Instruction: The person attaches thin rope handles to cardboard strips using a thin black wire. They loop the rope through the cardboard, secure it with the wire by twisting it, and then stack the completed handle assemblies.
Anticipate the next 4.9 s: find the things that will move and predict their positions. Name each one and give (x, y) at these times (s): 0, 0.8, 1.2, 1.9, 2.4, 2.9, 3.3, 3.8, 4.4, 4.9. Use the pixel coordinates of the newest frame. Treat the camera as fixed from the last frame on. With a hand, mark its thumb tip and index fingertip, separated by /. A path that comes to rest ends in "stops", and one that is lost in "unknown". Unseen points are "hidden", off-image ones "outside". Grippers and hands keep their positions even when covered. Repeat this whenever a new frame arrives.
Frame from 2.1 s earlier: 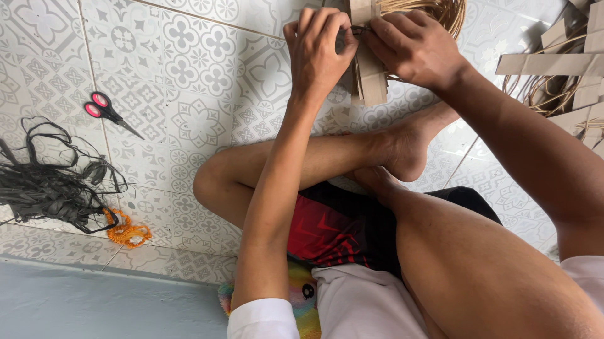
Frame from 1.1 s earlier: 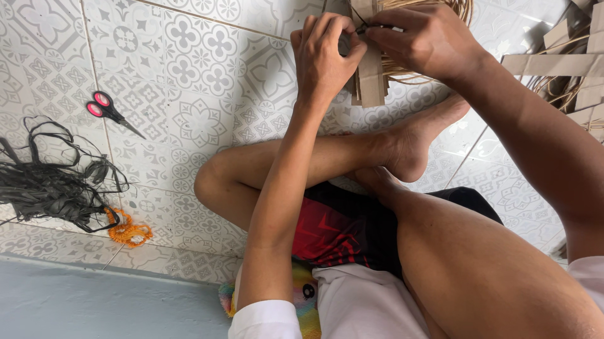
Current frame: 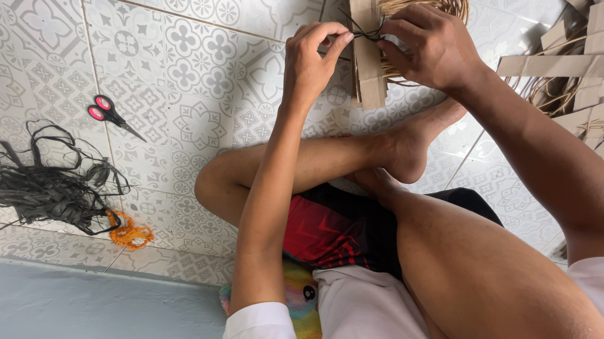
bundle of rope handles tied with black bow: (379, 36) (376, 36) (380, 35) (379, 26) (384, 46) (385, 41) (377, 43) (379, 37) (273, 80) (157, 167)
left hand: (349, 35)/(346, 35) (333, 46)/(346, 42) (334, 32)/(329, 15) (364, 6)/outside (340, 19)/(323, 9) (364, 43)/outside (315, 53)/(323, 53) (319, 66)/(332, 50) (246, 116)/(226, 94) (152, 212)/(148, 206)
right hand: (380, 39)/(384, 32) (387, 36)/(396, 39) (397, 37)/(403, 52) (356, 63)/(379, 33) (411, 91)/(452, 45) (410, 77)/(455, 33) (410, 65)/(422, 57) (413, 76)/(426, 57) (306, 109)/(307, 81) (176, 169)/(169, 154)

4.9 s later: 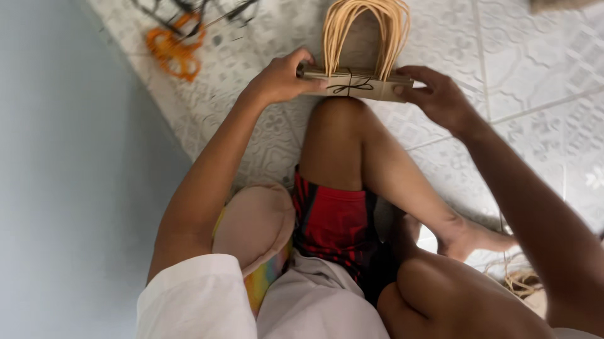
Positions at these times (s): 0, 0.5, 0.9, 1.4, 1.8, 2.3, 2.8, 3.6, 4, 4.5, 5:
bundle of rope handles tied with black bow: (359, 61) (253, 83) (233, 73) (295, 124) stops
small stack of cardboard strips with rope handles: hidden hidden hidden hidden hidden hidden (563, 286) outside (566, 297) (558, 317) outside
cardboard strip with rope handle: hidden hidden hidden hidden hidden (536, 332) (536, 332) (536, 332) (528, 324) outside outside
left hand: (326, 86)/(313, 73) (237, 117)/(219, 112) (186, 97)/(196, 98) (266, 98)/(252, 75) outside outside (538, 275)/(580, 286) outside (574, 308)/(571, 301) (559, 329)/(572, 327) outside
right hand: (396, 93)/(395, 74) (286, 93)/(288, 77) (266, 91)/(270, 72) (490, 154)/(481, 143) outside outside outside (513, 319)/(536, 326) (522, 325)/(527, 323) outside outside

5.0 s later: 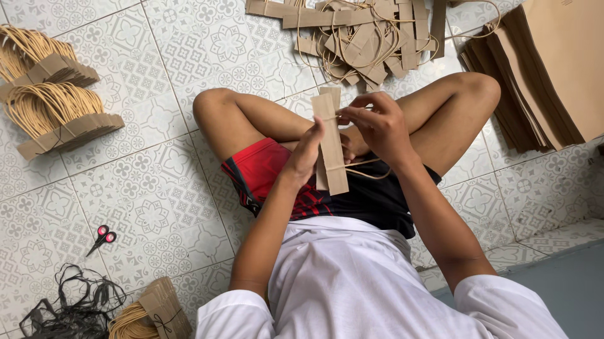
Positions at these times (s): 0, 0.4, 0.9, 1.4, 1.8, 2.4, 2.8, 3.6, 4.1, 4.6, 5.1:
small stack of cardboard strips with rope handles: (326, 141) (322, 169) (299, 160) (324, 172) (324, 170) (291, 121) (284, 103) (281, 109) (282, 116) (305, 128) (317, 131)
cardboard strip with rope handle: hidden hidden hidden hidden hidden hidden hidden (386, 47) (397, 126) (314, 134) hidden
left hand: (324, 117)/(342, 120) (318, 143)/(335, 177) (271, 138)/(310, 146) (313, 162)/(337, 176) (314, 168)/(339, 185) (274, 95)/(309, 101) (266, 81)/(295, 77) (272, 88)/(295, 84) (273, 98)/(298, 92) (310, 117)/(322, 104) (335, 132)/(327, 124)
right hand: (346, 111)/(341, 110) (362, 131)/(356, 131) (371, 126)/(355, 120) (311, 179)/(321, 120) (304, 166)/(306, 121) (345, 78)/(344, 77) (347, 89)/(352, 61) (444, 31)/(440, 27) (412, 61)/(407, 67) (365, 76)/(357, 77) (304, 137)/(306, 99)

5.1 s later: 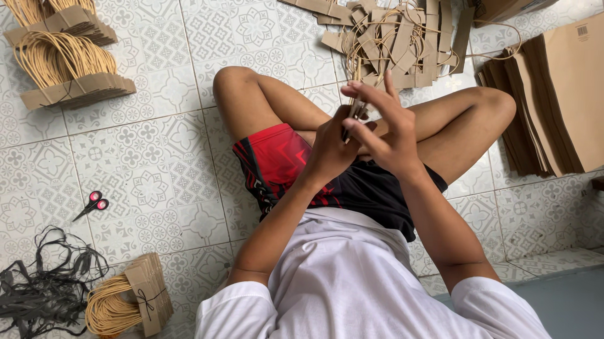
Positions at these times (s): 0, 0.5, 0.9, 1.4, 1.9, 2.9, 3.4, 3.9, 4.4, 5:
small stack of cardboard strips with rope handles: (355, 118) (361, 122) (351, 109) (299, 71) (300, 68) (300, 73) (297, 79) (318, 103) (321, 136) (309, 155)
bunch of cardboard strips with rope handles: hidden hidden hidden hidden (377, 80) (377, 63) (378, 66) (349, 100) (331, 133) hidden
left hand: (370, 123)/(362, 114) (355, 138)/(379, 124) (344, 100)/(359, 124) (282, 52)/(310, 58) (282, 52)/(310, 55) (285, 57)/(311, 62) (288, 62)/(308, 64) (306, 107)/(334, 90) (297, 121)/(337, 118) (298, 150)/(306, 126)
right hand: (344, 121)/(355, 81) (349, 118)/(349, 91) (348, 90)/(355, 88) (375, 71)/(375, 64) (357, 87)/(360, 69) (386, 45)/(388, 52) (389, 57)/(390, 68) (442, 56)/(428, 69) (405, 102)/(412, 80) (318, 185)/(321, 156)

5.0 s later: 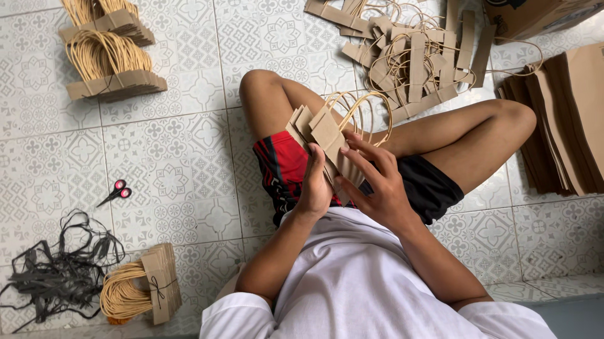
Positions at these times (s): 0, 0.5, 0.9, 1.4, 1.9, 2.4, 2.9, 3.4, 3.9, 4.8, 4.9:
small stack of cardboard strips with rope handles: (330, 149) (335, 160) (353, 155) (365, 149) (371, 148) (368, 150) (310, 146) (310, 147) (313, 154) (320, 166) (319, 165)
left hand: (319, 145)/(328, 123) (337, 176)/(332, 153) (353, 193)/(357, 156) (370, 190)/(365, 137) (384, 176)/(378, 163) (366, 168)/(370, 173) (281, 125)/(305, 134) (280, 129)/(306, 139) (292, 130)/(325, 115) (306, 138)/(341, 119) (304, 138)/(338, 119)
right hand: (337, 177)/(343, 147) (350, 196)/(360, 158) (347, 178)/(361, 138) (362, 163)/(384, 127) (352, 172)/(366, 143) (348, 180)/(361, 146) (354, 190)/(369, 148) (335, 194)/(351, 160) (400, 159)/(377, 131) (397, 164)/(390, 169) (395, 165)/(388, 168)

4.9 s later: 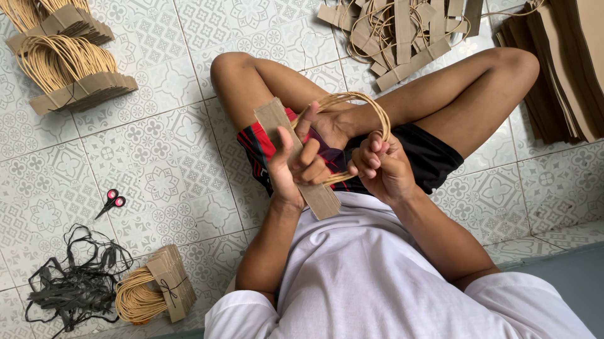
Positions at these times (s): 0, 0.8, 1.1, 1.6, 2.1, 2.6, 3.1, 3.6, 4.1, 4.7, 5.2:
small stack of cardboard strips with rope handles: (300, 157) (305, 164) (306, 162) (304, 161) (305, 164) (308, 168) (298, 163) (298, 120) (291, 41) (297, 36) (296, 37)
cardboard strip with rope handle: hidden hidden hidden hidden hidden hidden hidden hidden outside (386, 3) (383, 7)
left hand: (278, 131)/(313, 103) (286, 137)/(322, 115) (288, 136)/(328, 115) (284, 142)/(338, 119) (290, 146)/(352, 137) (306, 150)/(321, 184) (289, 141)/(310, 173) (289, 96)/(318, 117) (277, 17)/(293, 24) (285, 16)/(299, 25) (288, 15)/(301, 23)
right hand: (382, 146)/(375, 150) (364, 170)/(366, 168) (382, 164)/(378, 162) (401, 174)/(395, 173) (413, 152)/(406, 164) (396, 131)/(394, 160) (376, 145)/(373, 160) (388, 85)/(379, 112) (379, 35)/(384, 32) (363, 37)/(373, 34) (376, 16)/(376, 17)

